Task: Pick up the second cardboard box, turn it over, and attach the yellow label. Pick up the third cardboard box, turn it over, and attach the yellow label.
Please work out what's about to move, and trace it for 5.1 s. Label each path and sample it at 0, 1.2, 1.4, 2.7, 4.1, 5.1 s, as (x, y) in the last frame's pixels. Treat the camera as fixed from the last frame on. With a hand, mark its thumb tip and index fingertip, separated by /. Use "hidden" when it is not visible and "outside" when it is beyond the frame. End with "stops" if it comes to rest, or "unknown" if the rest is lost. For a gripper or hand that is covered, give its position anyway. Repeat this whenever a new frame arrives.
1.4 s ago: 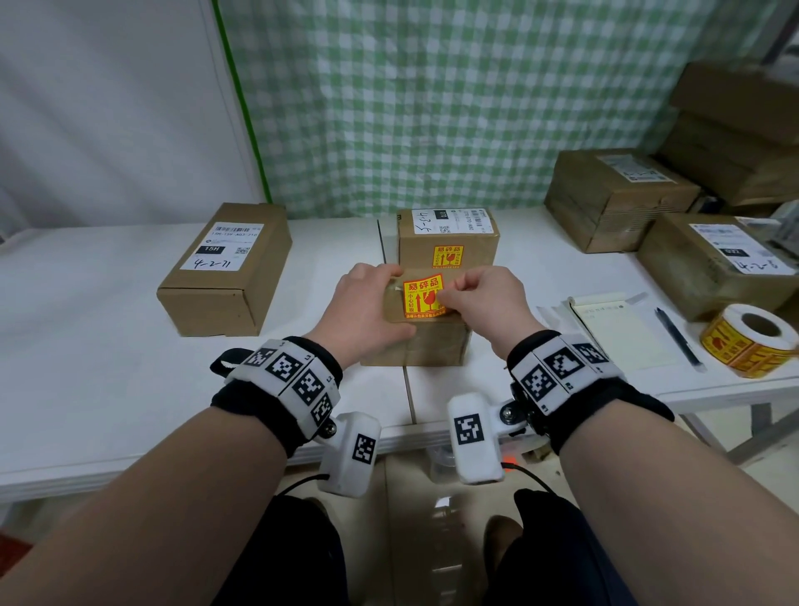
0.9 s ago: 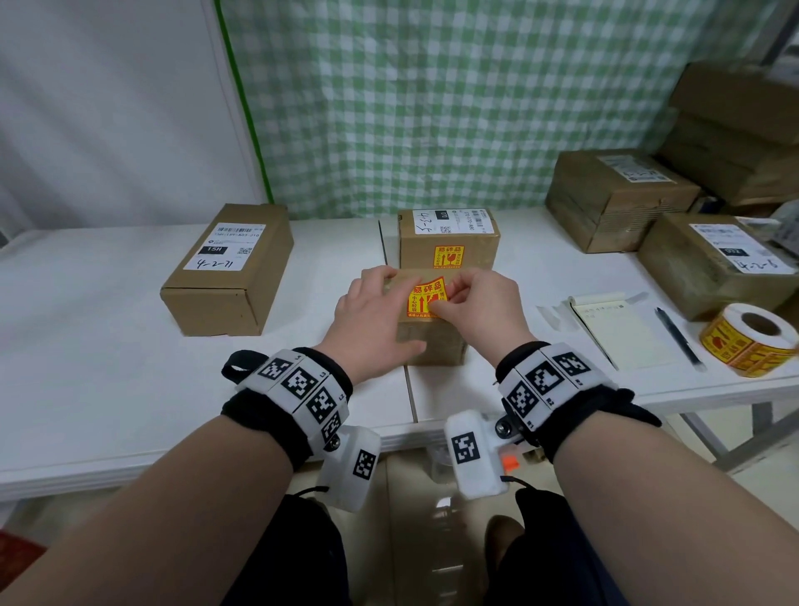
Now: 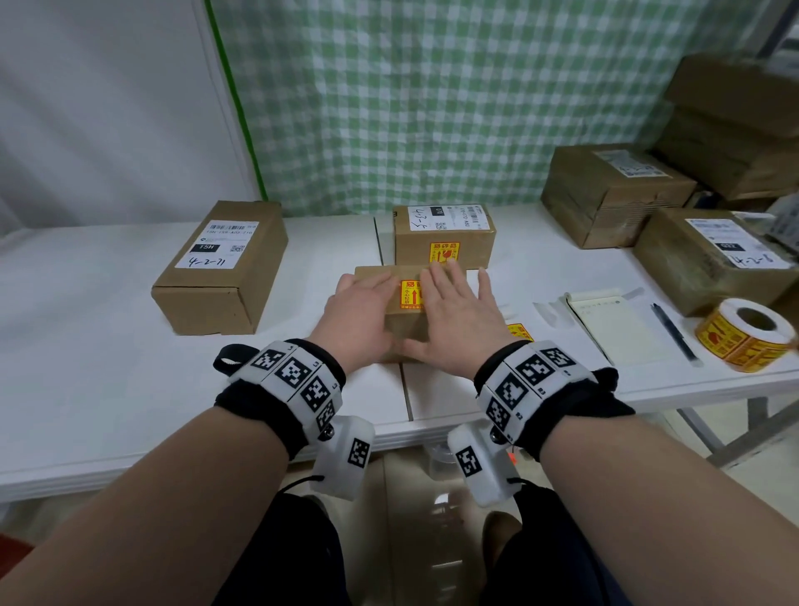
small taped cardboard box: (409, 315) (439, 270) (446, 259) (445, 239) stops
long cardboard box: (222, 266) (222, 266) (222, 266) (229, 260) (452, 250) (406, 279)
yellow fragile sticker: (413, 295) (449, 288) (454, 282) (443, 268) hidden hidden
left hand: (402, 334)/(399, 275) (396, 281)/(403, 258) (408, 277)/(419, 257) (265, 290)/(203, 269) (378, 332)/(304, 211) (287, 260)/(310, 259)
right hand: (393, 335)/(423, 264) (484, 245)/(491, 259) (490, 248)/(497, 258) (390, 306)/(385, 312) (533, 250)/(546, 250) (547, 273)/(521, 286)

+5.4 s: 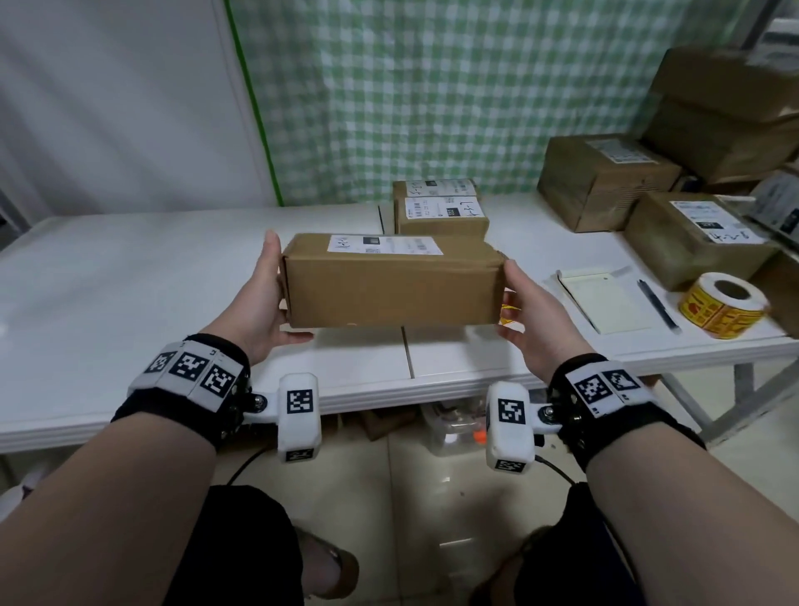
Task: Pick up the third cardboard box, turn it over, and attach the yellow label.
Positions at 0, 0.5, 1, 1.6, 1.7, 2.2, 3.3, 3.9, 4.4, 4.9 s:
yellow fragile sticker: (509, 309) (509, 309) (509, 309) (501, 305) (499, 304) (516, 254) (428, 250) (427, 259) (422, 259) (422, 265)
left hand: (275, 230)/(317, 252) (309, 264)/(315, 281) (341, 247)/(326, 229) (410, 252)/(391, 233) (410, 253)/(391, 234) (408, 253)/(390, 234) (416, 262)/(436, 248) (410, 270)/(430, 261) stops
right hand: (507, 256)/(489, 276) (479, 268)/(468, 260) (522, 290)/(514, 298) (507, 314)/(525, 309) (504, 314)/(519, 310) (509, 265)/(522, 240) (451, 254)/(448, 257) (448, 256)/(448, 259) (448, 257)/(444, 261) (445, 261)/(443, 264)

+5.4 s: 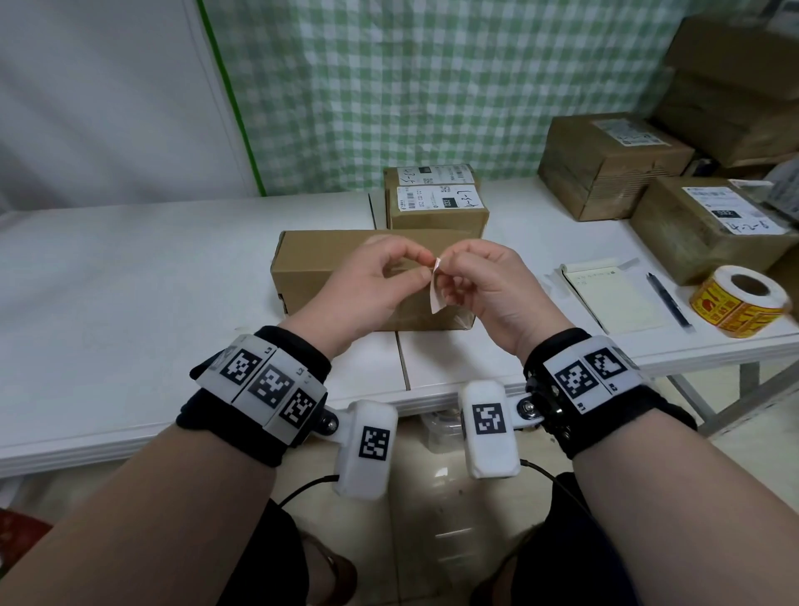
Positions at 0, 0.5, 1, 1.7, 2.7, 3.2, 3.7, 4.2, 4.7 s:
yellow fragile sticker: (436, 286) (432, 296) (427, 268) (424, 256) (410, 238) (423, 240) (424, 229) (442, 222) (444, 218)
white sticker backing paper: hidden hidden hidden hidden hidden hidden (451, 230) (517, 246) (488, 293)
left hand: (431, 271)/(438, 264) (421, 266)/(427, 276) (412, 257)/(421, 265) (412, 260)/(415, 268) (409, 257)/(423, 273) (419, 214)/(425, 263) (422, 238)/(418, 248) (436, 233)/(430, 240) (443, 236)/(437, 239)
right hand: (434, 269)/(440, 271) (433, 278)/(435, 284) (431, 263)/(438, 272) (434, 252)/(440, 261) (425, 256)/(428, 266) (431, 226)/(428, 249) (459, 232)/(464, 239) (529, 260)/(525, 260) (447, 217)/(454, 232)

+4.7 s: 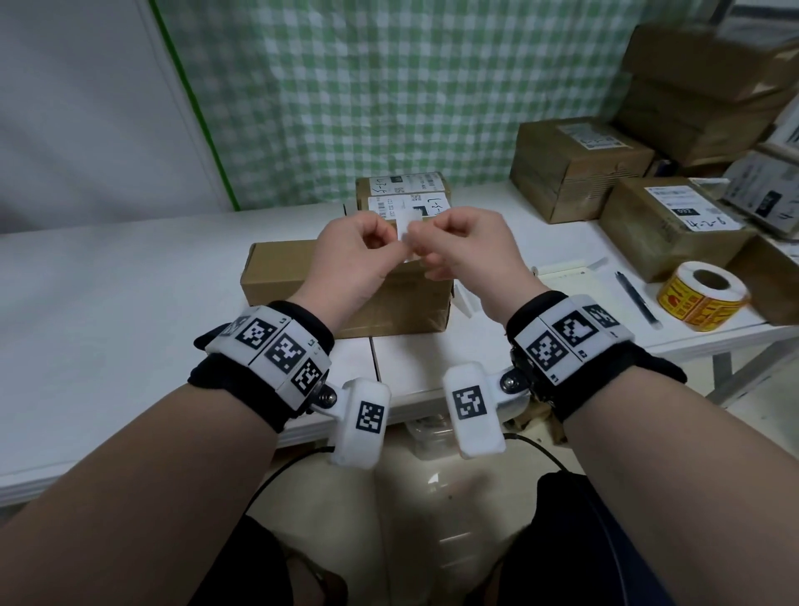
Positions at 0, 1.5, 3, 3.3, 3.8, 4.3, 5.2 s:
long cardboard box: (348, 287) (348, 287) (347, 286) (349, 285) (345, 242) (346, 237) (287, 192)
yellow fragile sticker: (406, 229) (362, 245) (362, 259) (362, 261) (370, 242) (381, 242) hidden
left hand: (407, 246)/(400, 249) (349, 242)/(340, 231) (342, 276)/(321, 237) (296, 246)/(254, 238) (259, 231)/(263, 246) (256, 236)/(247, 264) (259, 209)/(267, 225)
right hand: (408, 228)/(417, 242) (376, 246)/(382, 233) (360, 302)/(393, 229) (390, 254)/(418, 238) (425, 173)/(449, 160) (412, 136)/(447, 133) (423, 182)/(447, 173)

